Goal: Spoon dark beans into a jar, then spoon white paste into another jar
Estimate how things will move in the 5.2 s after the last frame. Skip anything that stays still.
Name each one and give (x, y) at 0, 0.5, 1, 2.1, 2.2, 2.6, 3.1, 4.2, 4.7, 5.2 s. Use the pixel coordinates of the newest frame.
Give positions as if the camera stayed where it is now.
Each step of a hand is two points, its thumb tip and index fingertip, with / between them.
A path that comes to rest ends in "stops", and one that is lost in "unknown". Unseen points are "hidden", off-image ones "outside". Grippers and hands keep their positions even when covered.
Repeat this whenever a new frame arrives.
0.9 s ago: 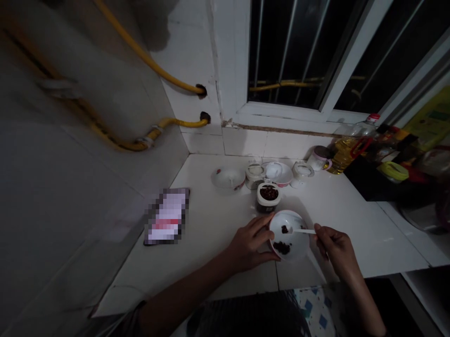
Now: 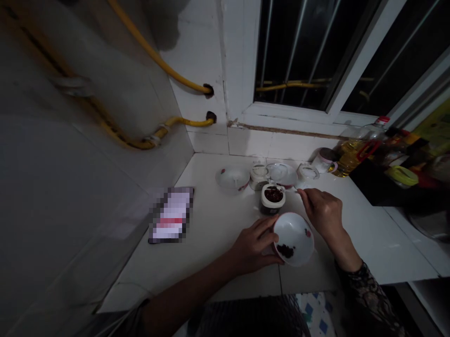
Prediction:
small white plastic spoon: (287, 190) (299, 224) (304, 239) (293, 247) (294, 245) (302, 242) (301, 201) (288, 196) (293, 196) (309, 239)
right hand: (299, 192)/(303, 199) (314, 219)/(313, 229) (319, 239)/(317, 246) (308, 246)/(306, 267) (310, 247)/(309, 270) (317, 246)/(318, 267) (317, 201)/(316, 218) (298, 202)/(303, 207) (313, 203)/(311, 208) (326, 238)/(330, 251)

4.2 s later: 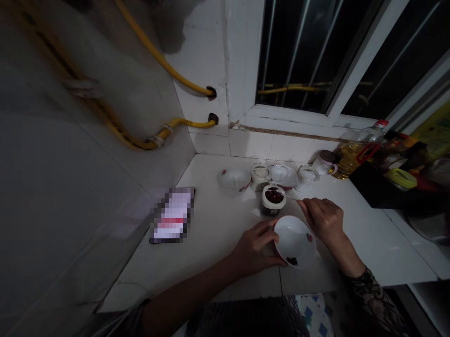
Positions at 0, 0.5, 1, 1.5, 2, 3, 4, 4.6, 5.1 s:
small white plastic spoon: (288, 198) (294, 197) (309, 240) (305, 244) (293, 243) (293, 193) (298, 244) (300, 246) (297, 249)
left hand: (289, 266)/(280, 244) (288, 266)/(279, 244) (286, 268)/(281, 250) (280, 252)/(284, 251) (283, 257)/(279, 250) (287, 261)/(278, 241) (286, 263)/(280, 247) (284, 259)/(277, 248) (284, 257)/(279, 247)
right hand: (299, 203)/(303, 209) (314, 204)/(311, 209) (326, 239)/(329, 252) (318, 242)/(320, 258) (303, 241)/(300, 260) (306, 193)/(304, 206) (314, 244)/(317, 262) (318, 255)/(317, 261) (315, 264)/(313, 270)

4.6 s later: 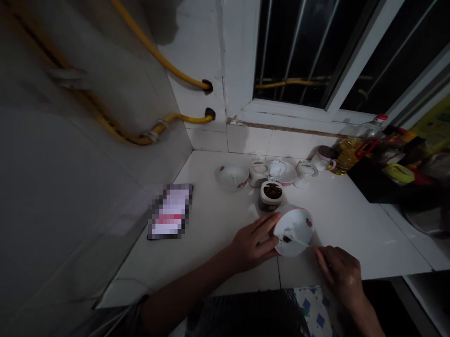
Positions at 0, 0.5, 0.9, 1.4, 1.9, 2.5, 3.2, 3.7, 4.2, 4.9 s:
small white plastic spoon: (298, 241) (295, 243) (288, 251) (295, 237) (305, 200) (282, 191) (300, 241) (289, 243) (294, 235) (302, 194)
left hand: (282, 253)/(275, 242) (282, 251)/(277, 241) (281, 249)/(276, 241) (283, 253)/(277, 237) (284, 254)/(277, 237) (284, 254)/(277, 236) (284, 257)/(278, 243) (280, 249)/(277, 245) (284, 257)/(277, 243) (286, 266)/(280, 243)
right hand: (316, 249)/(315, 255) (313, 257)/(311, 263) (294, 253)/(295, 278) (306, 243)/(307, 264) (317, 207)/(318, 225) (292, 198)/(299, 208) (316, 242)/(331, 261) (298, 241)/(303, 262) (307, 239)/(307, 258) (316, 200)/(316, 216)

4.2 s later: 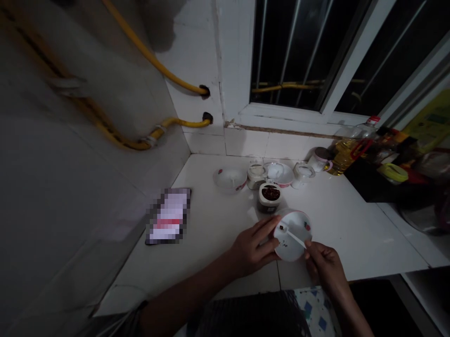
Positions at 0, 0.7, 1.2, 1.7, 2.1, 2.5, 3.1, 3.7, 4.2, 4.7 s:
small white plastic spoon: (292, 236) (299, 195) (277, 191) (293, 227) (292, 239) (294, 237) (297, 244) stops
left hand: (283, 258)/(277, 244) (286, 267)/(279, 244) (288, 265)/(279, 243) (286, 264)/(279, 241) (288, 265)/(279, 240) (289, 271)/(280, 242) (284, 265)/(282, 230) (267, 186)/(268, 169) (269, 182)/(274, 177) (265, 204)/(274, 196)
right hand: (306, 240)/(306, 259) (314, 201)/(314, 217) (291, 200)/(299, 209) (309, 227)/(318, 245) (305, 234)/(317, 250) (310, 235)/(319, 250) (319, 230)/(326, 251) (330, 230)/(325, 248) (323, 234)/(322, 250) (323, 235)/(323, 252)

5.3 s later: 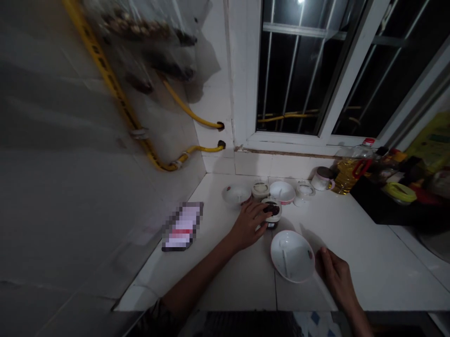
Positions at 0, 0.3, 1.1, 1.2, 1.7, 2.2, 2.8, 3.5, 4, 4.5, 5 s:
seasoning jar with white contents: (304, 195) (304, 195) (311, 194) (321, 198) (343, 204) (343, 207) (343, 211) stops
white and pink bowl with spoon: (282, 193) (282, 193) (282, 193) (282, 193) (282, 193) (282, 193) (282, 193) (287, 194) (317, 222) (307, 222) (307, 222)
right hand: (321, 249)/(323, 268) (308, 208)/(322, 189) (302, 199)/(322, 184) (312, 201)/(334, 187) (335, 206)/(357, 194) unknown

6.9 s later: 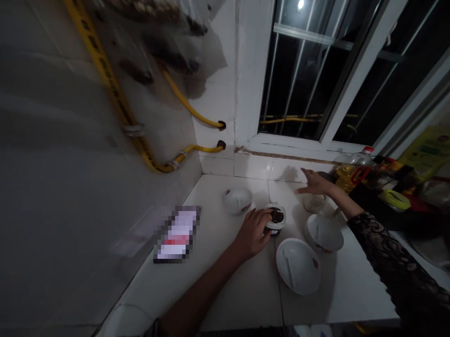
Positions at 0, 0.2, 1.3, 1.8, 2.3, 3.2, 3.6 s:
seasoning jar of dark beans: (275, 220) (274, 221) (274, 220) (274, 220) (273, 219) (264, 199) (267, 198)
white flowered bowl with spoon: (238, 199) (238, 199) hidden hidden (291, 196) stops
left hand: (267, 230)/(273, 221) (268, 231)/(273, 221) (267, 230)/(273, 222) (267, 231)/(273, 221) (266, 232)/(268, 206) (270, 211)/(258, 185) (271, 209)/(261, 185)

